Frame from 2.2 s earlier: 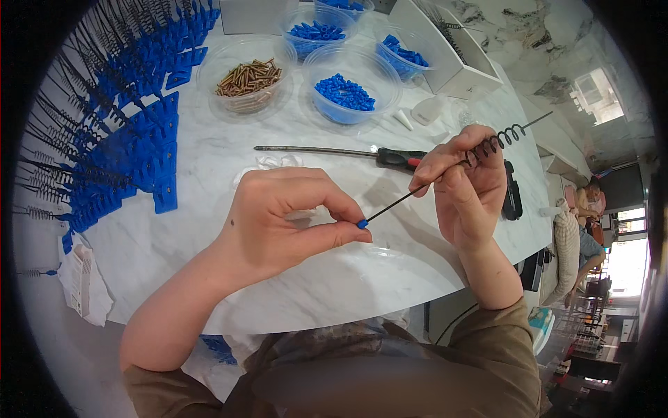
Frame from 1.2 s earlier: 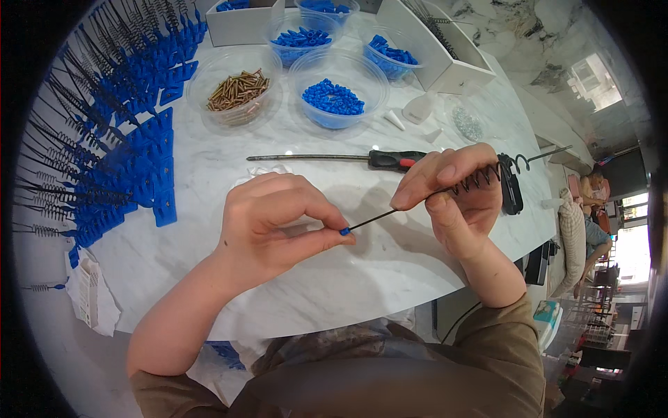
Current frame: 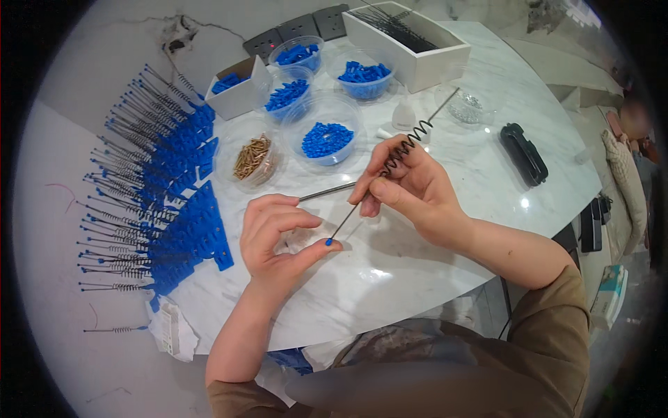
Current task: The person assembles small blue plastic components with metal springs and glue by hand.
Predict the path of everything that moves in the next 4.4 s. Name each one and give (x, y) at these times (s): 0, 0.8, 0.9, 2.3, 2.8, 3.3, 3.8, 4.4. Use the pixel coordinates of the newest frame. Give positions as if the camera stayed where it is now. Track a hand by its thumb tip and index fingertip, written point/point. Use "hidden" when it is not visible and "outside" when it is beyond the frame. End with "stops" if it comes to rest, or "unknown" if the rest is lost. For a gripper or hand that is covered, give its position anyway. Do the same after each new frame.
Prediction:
black coiled spring wire with blue tip: (387, 171) (371, 187) (371, 187) (374, 176) (376, 179) (371, 177) (403, 149) (367, 169)
left hand: (335, 242)/(311, 223) (344, 253)/(325, 246) (343, 253)/(325, 245) (345, 257)/(331, 253) (342, 251)/(329, 250) (339, 248)/(326, 245) (330, 239)/(320, 240) (282, 196)/(279, 202)
right hand: (376, 184)/(373, 165) (373, 201)/(371, 182) (373, 203)/(371, 184) (367, 200)/(363, 186) (368, 208)/(364, 192) (369, 198)/(365, 183) (393, 173)/(391, 125) (379, 210)/(359, 172)

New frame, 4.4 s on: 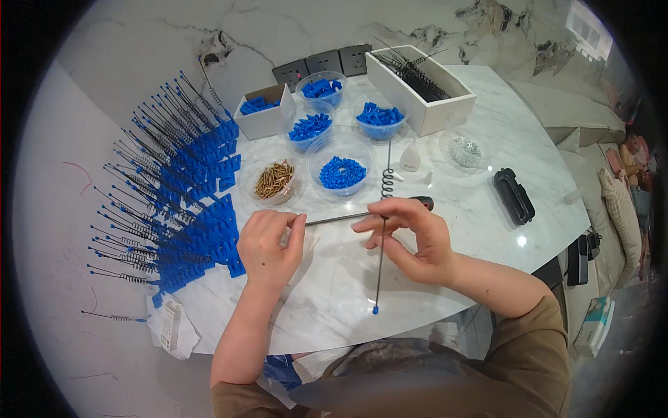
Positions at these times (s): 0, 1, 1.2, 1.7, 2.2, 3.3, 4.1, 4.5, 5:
black coiled spring wire with blue tip: (385, 209) (361, 264) (352, 249) stops
blue slotted plastic block: hidden hidden hidden hidden hidden (347, 234) (333, 221) (328, 231) (374, 270)
blue plastic plate with round hole: hidden hidden hidden hidden hidden hidden hidden (339, 176) (366, 228)
left hand: (298, 218)/(295, 222) (275, 199)/(270, 185) (271, 143)/(270, 130) (254, 110)/(243, 102) (237, 108)/(235, 106) (347, 240)/(349, 213) (346, 244)/(322, 205) (350, 252)/(325, 219) (376, 281)/(364, 246)
right hand: (383, 238)/(370, 205) (366, 267)/(359, 260) (368, 263)/(362, 257) (354, 277)/(356, 259) (347, 278)/(344, 254) (339, 134)/(334, 117) (325, 76)/(322, 72) (350, 172)/(341, 149) (376, 221)/(368, 198)

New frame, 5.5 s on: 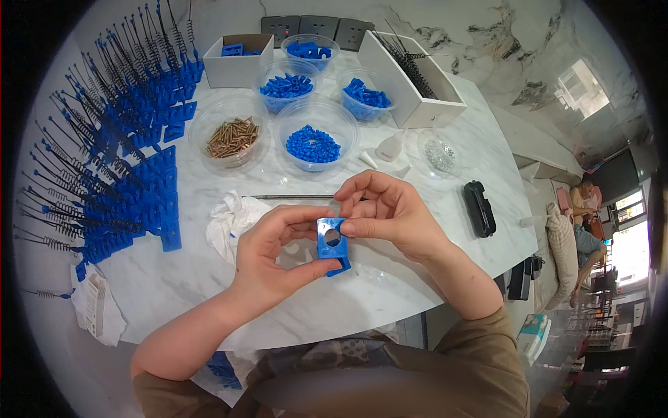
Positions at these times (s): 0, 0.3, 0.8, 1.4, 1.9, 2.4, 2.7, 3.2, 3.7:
blue plastic plate with round hole: (332, 238) (322, 235) (325, 246) (320, 236) (313, 224) (321, 230) stops
translucent white glue bottle: (389, 148) (389, 148) (392, 148) (409, 159) (363, 190) (366, 199) (366, 201) stops
left hand: (335, 266)/(325, 211) (328, 261)/(308, 215) (329, 270)/(292, 222) (327, 263)/(280, 220) (322, 252)/(272, 210) (327, 261)/(279, 214) (328, 262)/(281, 215) (328, 262)/(285, 216) (329, 262)/(286, 216)
right hand: (346, 231)/(338, 196) (397, 154)/(407, 141) (393, 151)/(407, 139) (416, 165)/(416, 140) (369, 207)/(364, 174) (375, 212)/(372, 178) (376, 208)/(371, 176) (377, 211)/(372, 179) (377, 213)/(372, 181)

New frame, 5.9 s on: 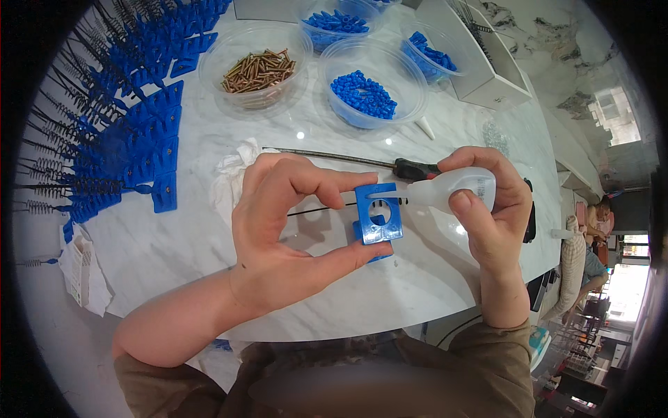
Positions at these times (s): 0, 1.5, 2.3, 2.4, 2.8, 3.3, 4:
blue plastic plate with round hole: (379, 212) (374, 209) (374, 209) (374, 209) (373, 205) (369, 201) (368, 201)
translucent white glue bottle: (454, 190) (470, 184) (469, 185) (469, 185) (475, 186) (470, 196) (469, 195)
left hand: (370, 244)/(342, 202) (365, 242)/(336, 203) (366, 241)/(338, 203) (366, 242)/(339, 205) (366, 238)/(330, 202) (356, 239)/(320, 193) (354, 237)/(318, 191)
right hand: (445, 203)/(444, 161) (466, 181)/(461, 152) (465, 182)/(460, 153) (466, 182)/(461, 153) (479, 182)/(468, 157) (471, 195)/(459, 171) (469, 193)/(458, 168)

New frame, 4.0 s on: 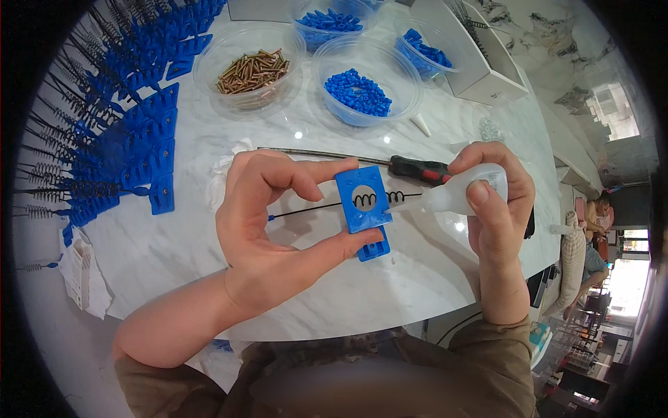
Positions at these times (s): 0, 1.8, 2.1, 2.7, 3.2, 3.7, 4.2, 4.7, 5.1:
blue plastic plate with round hole: (363, 199) (358, 193) (359, 193) (359, 193) (359, 193) (359, 193) (352, 194) (343, 192) (347, 207)
translucent white glue bottle: (466, 191) (442, 203) (444, 203) (444, 203) (446, 201) (442, 202) (445, 201) (443, 181) (444, 178)
left hand: (351, 235)/(312, 190) (345, 230)/(310, 192) (345, 230)/(310, 192) (346, 229)/(311, 192) (345, 227)/(311, 192) (344, 228)/(311, 193) (349, 231)/(304, 198) (343, 227)/(294, 195) (339, 240)/(305, 208)
right hand: (465, 189)/(453, 165) (437, 212)/(436, 174) (437, 214)/(435, 173) (439, 213)/(435, 172) (439, 211)/(437, 173) (437, 212)/(434, 172) (442, 208)/(436, 174) (450, 174)/(437, 160) (449, 168)/(437, 156)

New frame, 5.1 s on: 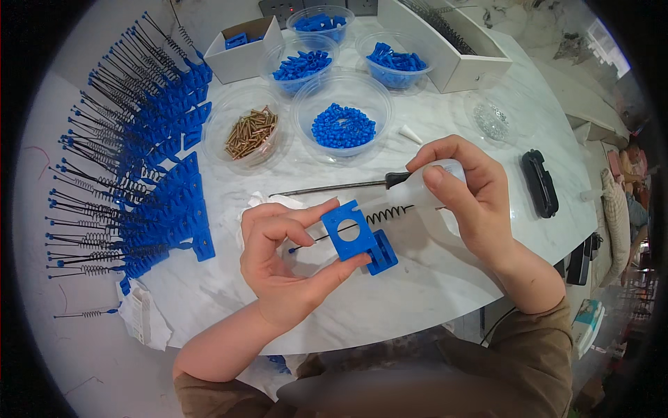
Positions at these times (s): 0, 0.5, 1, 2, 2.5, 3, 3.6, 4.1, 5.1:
blue plastic plate with round hole: (349, 230) (350, 232) (346, 231) (345, 231) (337, 217) (341, 219) (348, 227) (350, 226) (365, 255)
translucent white glue bottle: (425, 186) (423, 184) (437, 167) (422, 172) (459, 96) (456, 102) (440, 112) stops
left hand: (352, 259)/(309, 239) (361, 262)/(310, 243) (359, 261)/(306, 242) (356, 258)/(307, 243) (349, 240)/(300, 233) (351, 244)/(304, 233) (354, 252)/(308, 243) (357, 255)/(320, 238) (367, 283)/(318, 258)
right hand: (425, 176)/(415, 166) (424, 175)/(412, 168) (452, 145)/(417, 144) (440, 147)/(402, 153) (457, 109)/(450, 75) (449, 109)/(456, 88) (434, 119)/(441, 98) (469, 96)/(498, 62) (393, 241)/(346, 252)

